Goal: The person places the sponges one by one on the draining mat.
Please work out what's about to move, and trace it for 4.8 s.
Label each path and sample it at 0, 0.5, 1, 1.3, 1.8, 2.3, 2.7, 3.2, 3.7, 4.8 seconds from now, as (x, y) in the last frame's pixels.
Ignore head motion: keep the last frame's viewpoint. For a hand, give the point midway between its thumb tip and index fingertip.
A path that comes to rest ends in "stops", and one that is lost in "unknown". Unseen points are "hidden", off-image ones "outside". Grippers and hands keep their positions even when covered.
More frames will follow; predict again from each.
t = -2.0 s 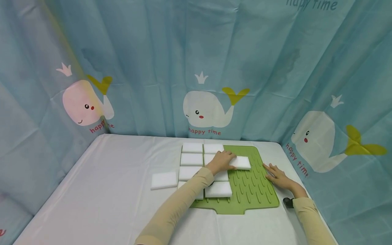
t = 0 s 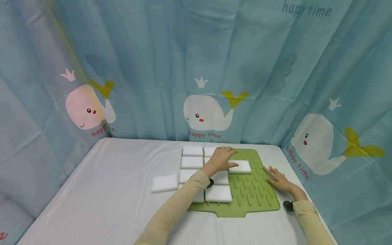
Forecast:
left hand: (236, 159) (231, 158) (222, 161) (214, 163) (203, 165) (193, 168) (186, 171) (176, 176) (168, 183) (156, 183)

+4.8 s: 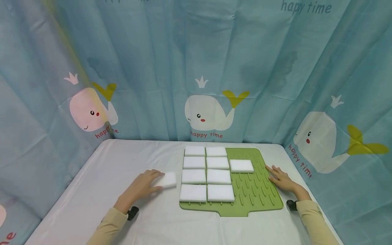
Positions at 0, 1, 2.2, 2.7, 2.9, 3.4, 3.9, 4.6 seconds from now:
white rectangular sponge: (164, 180) (176, 169) (210, 172) (221, 175) (226, 175) (236, 174) (243, 175) (247, 179)
left hand: (158, 183) (171, 172) (206, 176) (218, 177) (222, 177) (233, 177) (240, 178) (245, 182)

